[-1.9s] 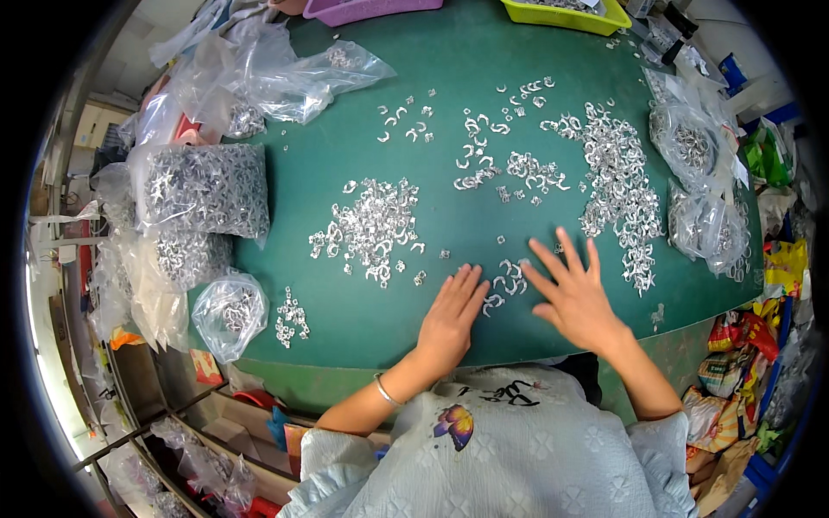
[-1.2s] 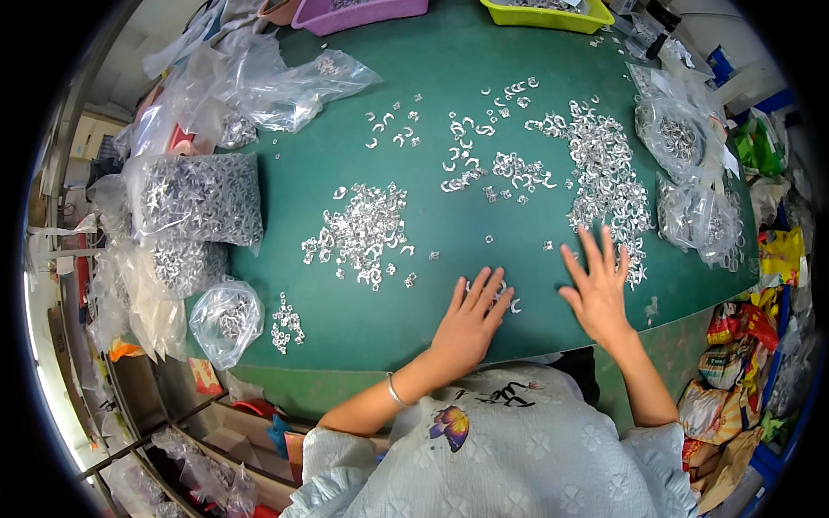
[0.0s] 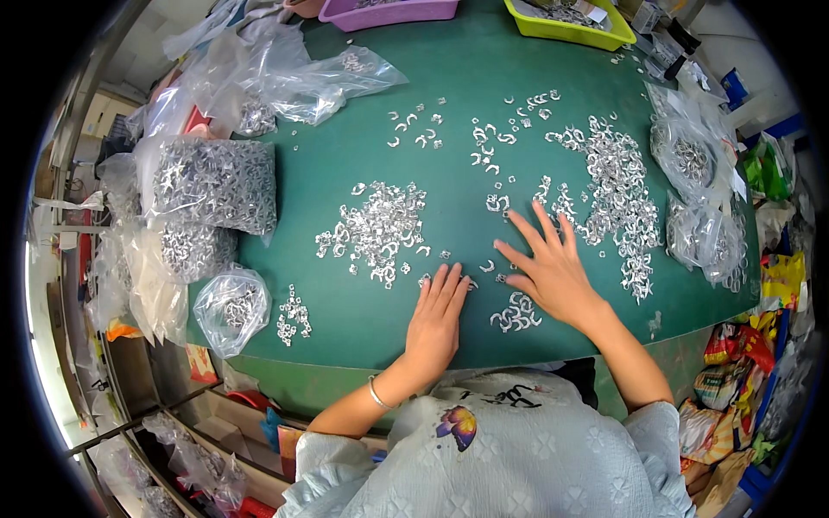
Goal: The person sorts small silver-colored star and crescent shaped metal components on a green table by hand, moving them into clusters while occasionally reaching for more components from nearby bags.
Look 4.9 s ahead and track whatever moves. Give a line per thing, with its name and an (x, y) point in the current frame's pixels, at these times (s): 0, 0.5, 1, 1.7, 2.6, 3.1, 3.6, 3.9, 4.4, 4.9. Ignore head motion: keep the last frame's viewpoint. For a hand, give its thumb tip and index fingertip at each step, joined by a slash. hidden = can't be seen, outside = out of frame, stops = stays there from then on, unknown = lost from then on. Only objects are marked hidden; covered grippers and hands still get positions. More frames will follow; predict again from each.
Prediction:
handful of mixed silver metal pieces: hidden hidden hidden hidden hidden hidden hidden (623, 196) (624, 194) (518, 199)
left hand: (453, 313)/(465, 278) (468, 302)/(471, 278) (457, 321)/(473, 288) (469, 248)/(487, 205) (501, 322)/(502, 277) (508, 319)/(510, 278) (500, 327)/(509, 298) (500, 317)/(517, 288) (441, 258)/(437, 225) (427, 254)/(434, 222)
right hand: (509, 278)/(502, 243) (502, 301)/(502, 258) (500, 335)/(489, 293) (524, 246)/(526, 202) (523, 273)/(531, 224) (532, 301)/(528, 255) (521, 315)/(519, 266) (539, 253)/(529, 218) (610, 187)/(623, 166) (495, 252)/(491, 215)

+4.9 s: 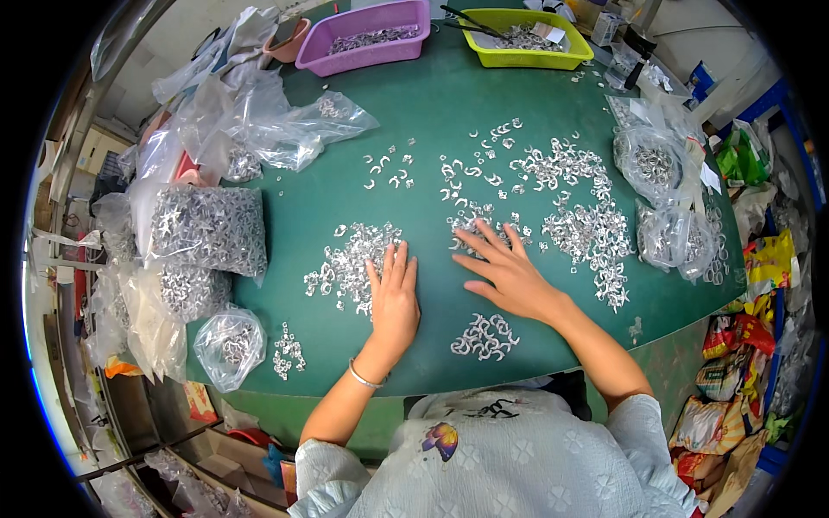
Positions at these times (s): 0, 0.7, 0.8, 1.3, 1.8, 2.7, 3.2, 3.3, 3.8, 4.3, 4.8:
handful of mixed silver metal pieces: (486, 228) (473, 223) (471, 223) (470, 220) (470, 220) (470, 220) (466, 214) stops
left hand: (408, 287)/(412, 256) (463, 284)/(466, 252) (464, 286)/(468, 254) (445, 291)/(441, 258) (460, 305)/(470, 273) (476, 328)/(492, 304) (443, 265)/(447, 233) (445, 270)/(446, 237) (443, 296)/(455, 257) (446, 348)/(463, 308) (444, 320)/(458, 289)
right hand: (471, 279)/(465, 245) (494, 258)/(493, 222) (485, 270)/(481, 236) (503, 302)/(501, 258) (488, 288)/(498, 244) (488, 252)/(488, 223) (474, 246)/(476, 217) (473, 244)/(476, 217) (478, 294)/(476, 260) (488, 323)/(481, 287) (489, 336)/(482, 295)

